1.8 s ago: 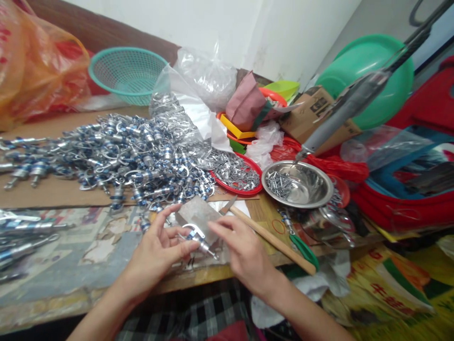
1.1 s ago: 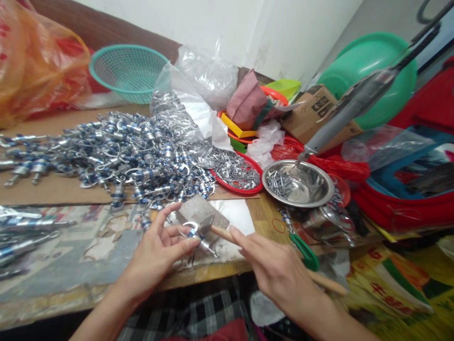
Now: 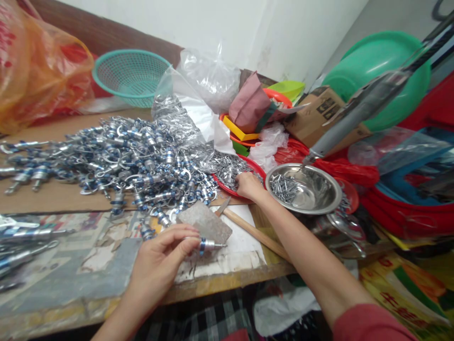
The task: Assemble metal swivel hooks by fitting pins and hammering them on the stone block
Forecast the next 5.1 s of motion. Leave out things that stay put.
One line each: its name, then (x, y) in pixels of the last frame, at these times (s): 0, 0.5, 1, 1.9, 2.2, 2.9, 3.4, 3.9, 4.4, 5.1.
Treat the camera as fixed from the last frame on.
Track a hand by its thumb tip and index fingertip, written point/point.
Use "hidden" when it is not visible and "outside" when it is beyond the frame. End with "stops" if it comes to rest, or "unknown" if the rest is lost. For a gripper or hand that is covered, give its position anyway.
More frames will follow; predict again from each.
wooden-handled hammer: (257, 233) (257, 233) (257, 233) (257, 233) (257, 233) (257, 233) (257, 233) (257, 233) (257, 233) (257, 260)
silver swivel hook with blue bands: (204, 244) (204, 244) (207, 245) (205, 255) (206, 256) (200, 252) (199, 247) (200, 250) stops
left hand: (196, 237)/(200, 242) (197, 244)/(197, 226) (195, 245)/(193, 220) (198, 246)/(199, 247) (201, 248)/(201, 251) (202, 242)/(187, 214) (196, 242)/(175, 212) (196, 241)/(173, 207) stops
right hand: (240, 189)/(234, 184) (246, 182)/(241, 177) (226, 202)/(227, 184) (226, 269)/(206, 269) (229, 264)/(208, 264) (249, 185)/(240, 180) (240, 185)/(236, 184) (207, 240)/(201, 244) (208, 220)/(202, 221) (251, 256)/(230, 231)

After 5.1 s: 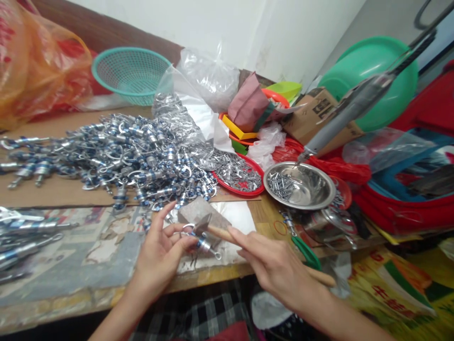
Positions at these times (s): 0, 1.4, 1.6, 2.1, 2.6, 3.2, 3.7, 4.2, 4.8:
wooden-handled hammer: (255, 248) (257, 233) stops
silver swivel hook with blue bands: (201, 242) (207, 237) (208, 235) (204, 237) (205, 238) (204, 241) stops
left hand: (197, 231)/(175, 202) (200, 234)/(206, 237) (201, 236)/(203, 233) (198, 239)/(208, 238) (199, 235)/(203, 241) (207, 241)/(197, 220) (202, 237)/(188, 220) stops
right hand: (249, 246)/(229, 222) (238, 175)/(235, 176) (224, 190)/(216, 189) (212, 237)/(201, 215) (219, 247)/(206, 246) (242, 184)/(236, 182) (229, 189)/(226, 189) (207, 234)/(207, 239) (239, 219)/(238, 210)

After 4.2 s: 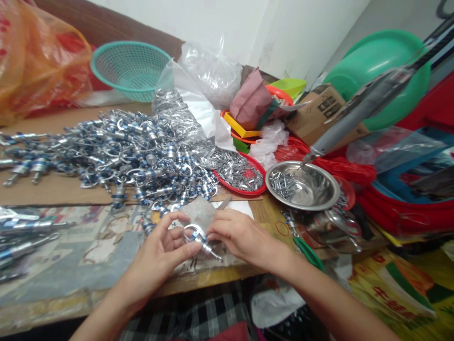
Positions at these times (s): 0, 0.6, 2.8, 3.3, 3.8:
silver swivel hook with blue bands: (201, 242) (201, 242) (4, 224) stops
silver swivel hook with blue bands: (119, 195) (119, 195) (117, 190) (109, 209) (192, 243)
left hand: (202, 240)/(189, 221) (203, 240)/(190, 220) (132, 191)/(123, 185) (113, 214)/(108, 206) (182, 236)/(177, 237)
right hand: (208, 235)/(208, 240) (241, 219)/(239, 210) (242, 183)/(239, 180) (244, 177)/(243, 173) (234, 182)/(236, 172)

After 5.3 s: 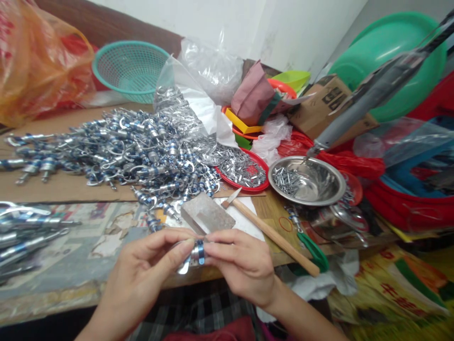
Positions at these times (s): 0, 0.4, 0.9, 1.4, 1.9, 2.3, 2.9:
silver swivel hook with blue bands: (199, 252) (202, 241) (205, 236) stops
left hand: (193, 244)/(199, 242) (202, 240)/(188, 212) (207, 230)/(191, 204) stops
right hand: (211, 255)/(200, 251) (217, 224)/(212, 224) (248, 177)/(242, 175) (215, 224)/(209, 224) (211, 233)/(201, 234) (235, 226)/(221, 214) (252, 240)/(234, 213)

